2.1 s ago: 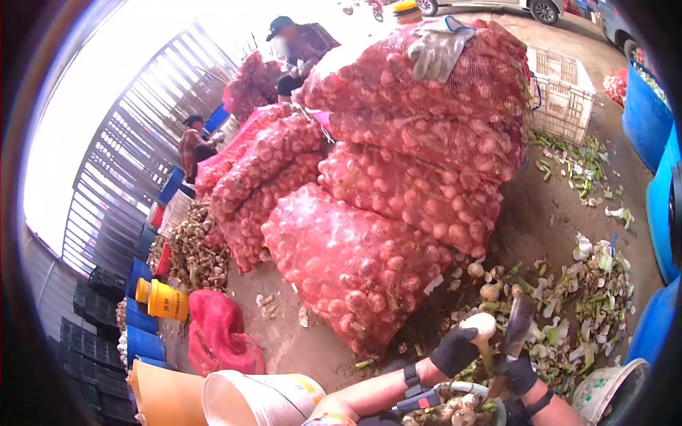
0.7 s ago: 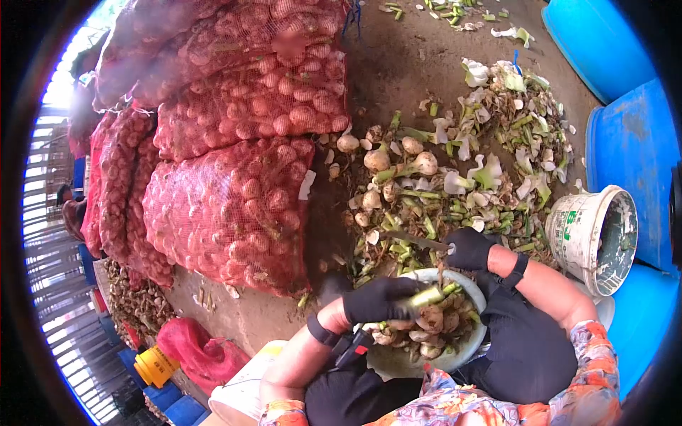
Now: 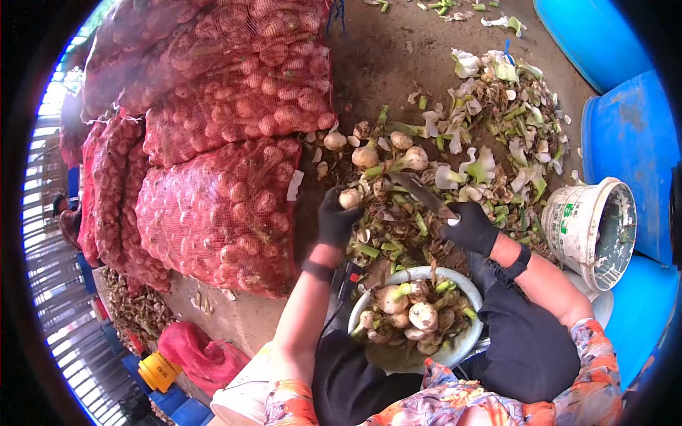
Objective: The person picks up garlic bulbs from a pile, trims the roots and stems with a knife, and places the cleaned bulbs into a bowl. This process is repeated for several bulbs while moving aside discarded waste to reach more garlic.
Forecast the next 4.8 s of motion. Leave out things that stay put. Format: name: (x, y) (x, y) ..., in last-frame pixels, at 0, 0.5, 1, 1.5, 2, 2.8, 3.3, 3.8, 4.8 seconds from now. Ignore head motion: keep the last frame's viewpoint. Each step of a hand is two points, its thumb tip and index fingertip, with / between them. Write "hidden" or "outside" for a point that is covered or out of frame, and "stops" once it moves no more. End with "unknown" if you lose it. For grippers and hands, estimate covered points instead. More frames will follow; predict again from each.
cleaver knife: (423, 195) (436, 207) (382, 257) (385, 272) (409, 194) (400, 236) (435, 188) (440, 193) (461, 161)
garlic bulb with stalk: (351, 198) (334, 213) (391, 238) (390, 246) (362, 217) (417, 308) hidden hidden hidden
small garlic bulb with stalk: (352, 215) (352, 215) (352, 215) (352, 215) (352, 215) (352, 215) (377, 206) (424, 187) hidden
large garlic bulb with stalk: (416, 158) (416, 158) (416, 158) (416, 158) (416, 158) (416, 158) (416, 158) (416, 158) (406, 174)
left hand: (362, 207)/(349, 190) (353, 221)/(340, 206) (407, 257)/(400, 242) (399, 269)/(405, 243) (346, 220)/(374, 201) (404, 327)/(421, 286) (360, 220)/(359, 210) (414, 192)/(407, 178) (398, 203)/(390, 173)
right hand: (442, 228)/(444, 217) (437, 230)/(444, 223) (424, 250)/(426, 239) (430, 260)/(425, 249) (407, 256)/(408, 241) (433, 266)/(434, 255) (448, 235)/(448, 224) (450, 231)/(455, 230) (462, 202)/(463, 192)

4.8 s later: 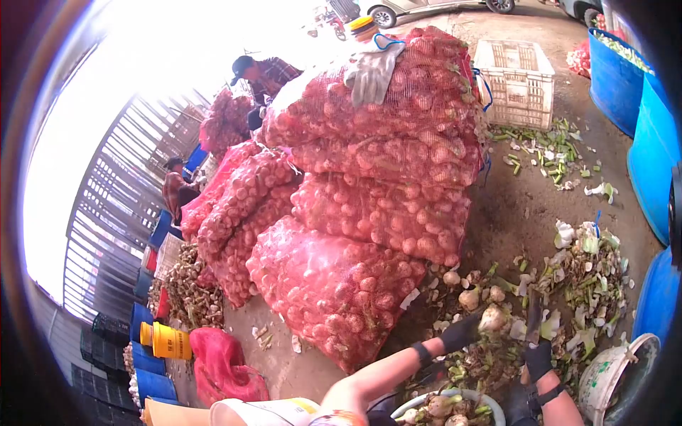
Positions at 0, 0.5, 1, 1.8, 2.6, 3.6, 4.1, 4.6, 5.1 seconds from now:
cleaver knife: (533, 317) (480, 344) (453, 366) (494, 334) (477, 369) (520, 343) (529, 337) (511, 338) (460, 364)
large garlic bulb with stalk: (492, 318) (460, 340) (465, 348) (453, 334) (447, 367) outside hidden hidden hidden
garlic bulb with dry skin: hidden hidden hidden hidden hidden hidden hidden (451, 329) (466, 348)
left hand: (479, 337)/(483, 315) (473, 357)/(472, 330) (469, 368)/(471, 341) (437, 332)/(471, 327) (450, 354)/(462, 352) outside (461, 333)/(467, 330) (453, 333)/(452, 317) (461, 348)/(472, 340)
right hand: (523, 347)/(526, 341) (484, 358)/(492, 350) (487, 373)/(492, 362) (478, 375)/(481, 367) (485, 386)/(491, 379) (513, 373)/(519, 370) (520, 369)/(523, 366) (509, 370)/(510, 365) (491, 372)/(493, 365)

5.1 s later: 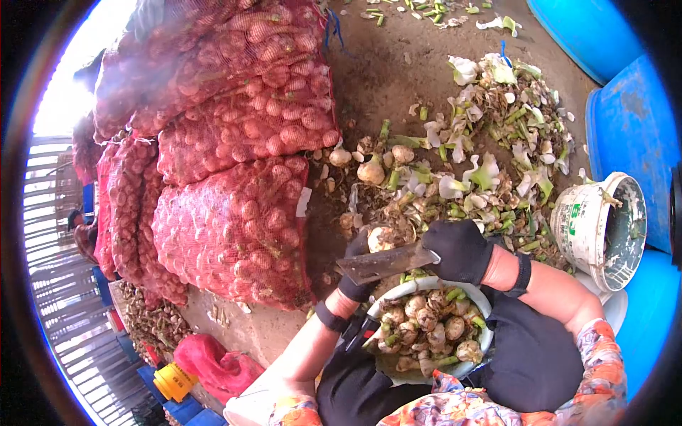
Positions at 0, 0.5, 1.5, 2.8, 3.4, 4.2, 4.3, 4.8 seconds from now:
cleaver knife: (386, 263) (421, 224) (427, 165) (396, 246) (397, 270) (437, 179) (435, 181) (431, 249)
garlic bulb with dry skin: (384, 240) (401, 282) hidden hidden hidden hidden hidden hidden
large garlic bulb with stalk: (371, 171) (371, 171) (371, 171) (375, 224) (392, 248) (368, 246) (380, 270) (392, 283)
left hand: (375, 243)/(386, 226) (409, 309)/(409, 274) (383, 240)/(379, 236) (390, 243)/(374, 209) (408, 276)/(407, 250) (347, 226)/(368, 218) (383, 261)/(389, 237) (401, 262)/(406, 253)
right hand: (433, 260)/(432, 249) (449, 234)/(450, 228) (426, 221)/(431, 209) (434, 247)/(434, 234) (436, 255)/(430, 245) (435, 239)/(431, 220) (440, 244)/(441, 223) (442, 264)/(445, 251)

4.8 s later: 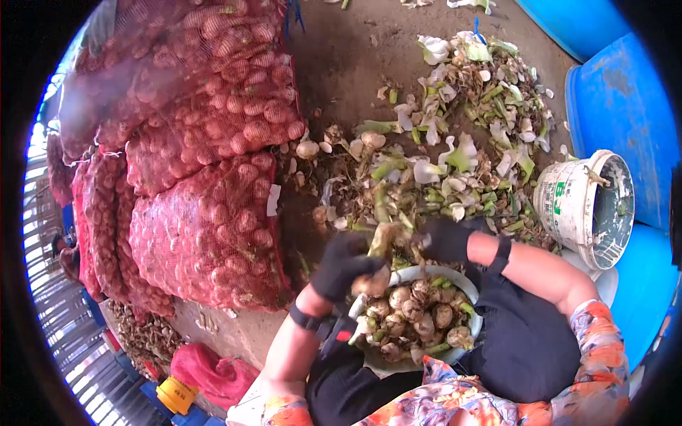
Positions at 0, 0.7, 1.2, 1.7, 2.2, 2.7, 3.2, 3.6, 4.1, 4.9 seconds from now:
cleaver knife: (410, 239) (440, 164) (376, 242) (381, 249) (409, 181) (427, 156) (409, 204) (418, 178) (411, 224) (392, 219)
large garlic bulb with stalk: (371, 280) (386, 307) stops
garlic bulb with stalk: (373, 140) (375, 145) (365, 212) (374, 231) (360, 204) (369, 235) (409, 338) hidden hidden hidden
garlic bulb with stalk: (307, 149) (307, 149) (307, 149) (307, 149) (307, 149) (307, 149) (307, 149) (313, 170) (324, 210) (388, 279)
left hand: (378, 260)/(382, 249) (382, 155)/(367, 136) (383, 226)/(363, 195) (396, 255)/(396, 238) (340, 217)/(367, 190) (386, 234)/(381, 231) (358, 217)/(351, 194) (325, 159)/(318, 149) (350, 227)/(329, 199) (401, 310)/(401, 287)
right hand: (423, 254)/(425, 240) (453, 206)/(452, 194) (425, 233)/(424, 219) (423, 235)/(420, 225) (409, 242)/(408, 227) (426, 210)/(424, 195) (433, 243)/(444, 235) (435, 224)/(435, 210) (420, 235)/(425, 229) (429, 227)/(428, 218)

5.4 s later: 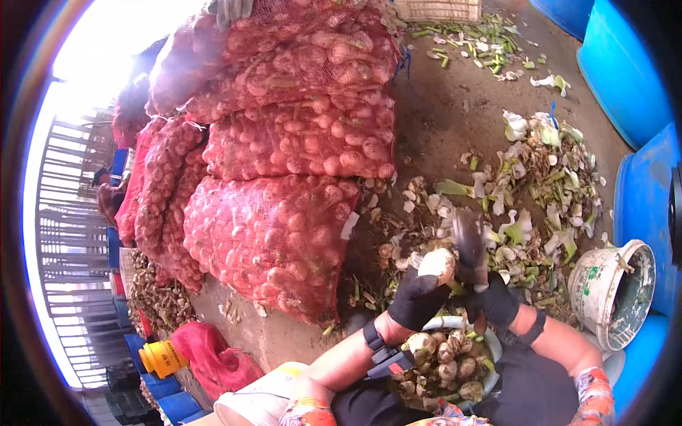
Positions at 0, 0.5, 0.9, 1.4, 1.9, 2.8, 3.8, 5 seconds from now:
cleaver knife: (469, 245) (464, 295) (483, 262) (493, 246) (440, 274) (501, 225) (485, 257) (485, 257)
pale green bowl: (444, 364) (444, 364) (444, 364) (444, 364) (444, 364) (444, 364) (444, 364) (432, 373)
garlic bulb with stalk: (437, 266) (433, 291) (484, 359) (484, 359) (484, 359) (484, 359) (484, 359) hidden
small garlic bulb with roots: (417, 185) (417, 185) (417, 185) (426, 189) (453, 246) (458, 277) hidden hidden
left hand: (428, 273)/(446, 258) (452, 295)/(445, 287) (433, 206)/(409, 193) (433, 204)/(429, 184) (463, 276)/(459, 240) (454, 269)/(464, 253) outside (380, 377)/(383, 372)
right hand: (462, 296)/(459, 283) (465, 307)/(471, 298) (486, 291)/(492, 280) (496, 271)/(501, 261) (488, 273)/(488, 265) (489, 283)/(490, 267) (558, 276)/(562, 269) (528, 364)/(526, 358)

